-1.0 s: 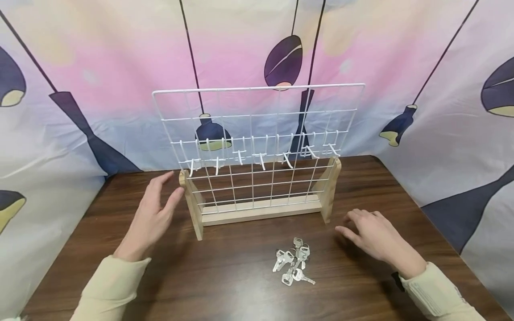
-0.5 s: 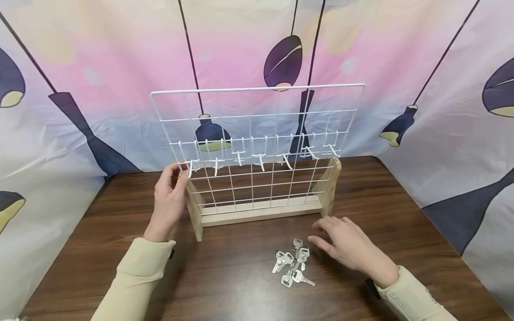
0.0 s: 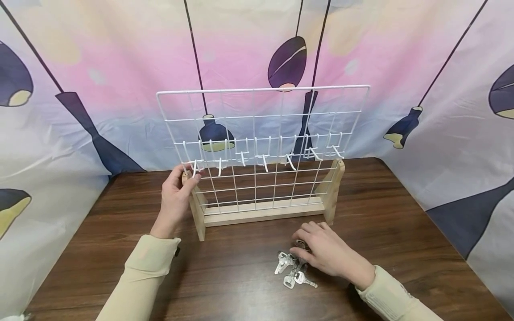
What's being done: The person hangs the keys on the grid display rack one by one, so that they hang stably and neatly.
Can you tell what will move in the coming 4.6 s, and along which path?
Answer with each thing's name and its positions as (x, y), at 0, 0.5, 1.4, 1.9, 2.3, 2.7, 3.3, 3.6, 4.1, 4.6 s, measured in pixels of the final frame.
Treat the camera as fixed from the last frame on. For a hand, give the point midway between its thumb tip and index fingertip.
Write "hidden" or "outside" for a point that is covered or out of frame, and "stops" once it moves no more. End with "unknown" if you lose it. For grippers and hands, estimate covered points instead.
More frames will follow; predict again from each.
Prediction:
left hand: (190, 170) (186, 173) (198, 188) (200, 191) (201, 192) (198, 191) stops
right hand: (286, 247) (280, 252) (275, 252) (275, 255) (280, 259) (285, 253) (292, 250) (298, 248) stops

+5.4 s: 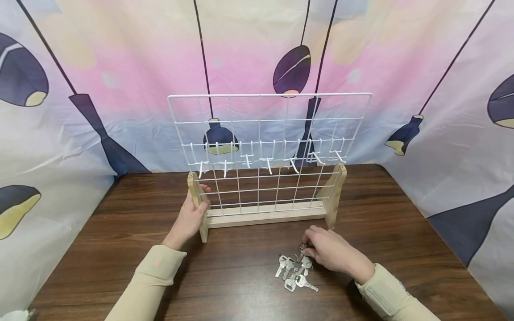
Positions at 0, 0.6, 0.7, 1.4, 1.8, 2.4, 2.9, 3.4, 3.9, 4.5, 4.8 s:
silver key with ring: (303, 251) (302, 252) (302, 251) (301, 252) (301, 251) (300, 252) (301, 254) (294, 243) (246, 225) (209, 205) (205, 199)
right hand: (298, 250) (299, 248) (299, 249) (299, 249) (295, 250) (297, 248) (297, 247) (285, 239) (239, 219) (202, 198) (200, 189)

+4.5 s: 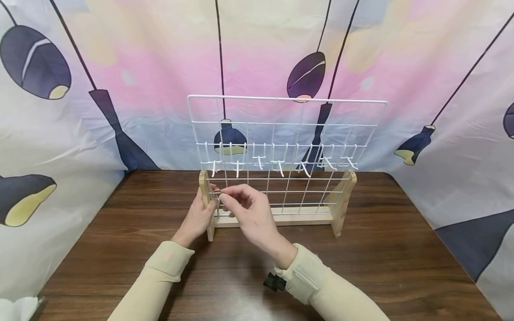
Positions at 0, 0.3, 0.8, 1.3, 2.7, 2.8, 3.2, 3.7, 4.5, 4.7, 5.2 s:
silver key with ring: (218, 204) (214, 198) (211, 194) (211, 192) (215, 186) stops
right hand: (214, 196) (213, 187) (211, 184) (210, 183) (254, 219) (262, 221) (287, 244) (287, 262) (286, 266) (284, 267) (281, 265)

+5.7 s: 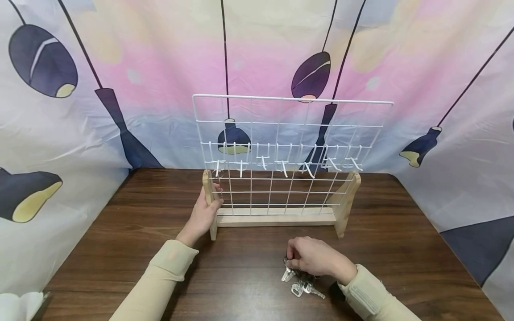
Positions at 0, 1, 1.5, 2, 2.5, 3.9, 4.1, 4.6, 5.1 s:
silver key with ring: (287, 270) (286, 269) (286, 266) (280, 255) (263, 220) (237, 194) stops
right hand: (282, 263) (281, 260) (281, 258) (271, 249) (258, 218) (237, 187) (238, 184) stops

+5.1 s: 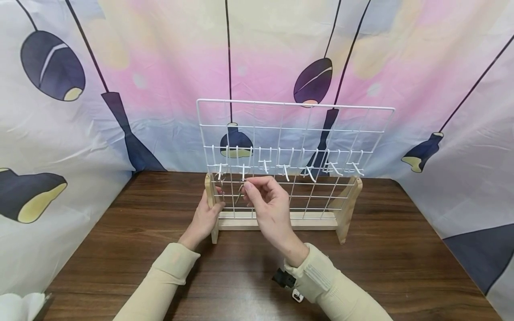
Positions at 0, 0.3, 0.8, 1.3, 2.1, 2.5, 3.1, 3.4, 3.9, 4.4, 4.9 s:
right hand: (239, 184) (240, 184) (249, 192) (266, 205) (276, 254) (284, 265) (287, 269) stops

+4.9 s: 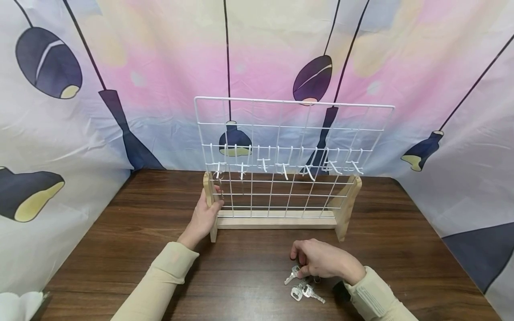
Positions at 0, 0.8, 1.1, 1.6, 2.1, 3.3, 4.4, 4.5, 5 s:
silver key with ring: (292, 274) (293, 273) (294, 271) (292, 267) (291, 268) (273, 224) (262, 201) (260, 200) (258, 190)
right hand: (289, 270) (292, 270) (293, 268) (293, 262) (289, 260) (270, 220) (257, 193) (258, 191) (259, 186)

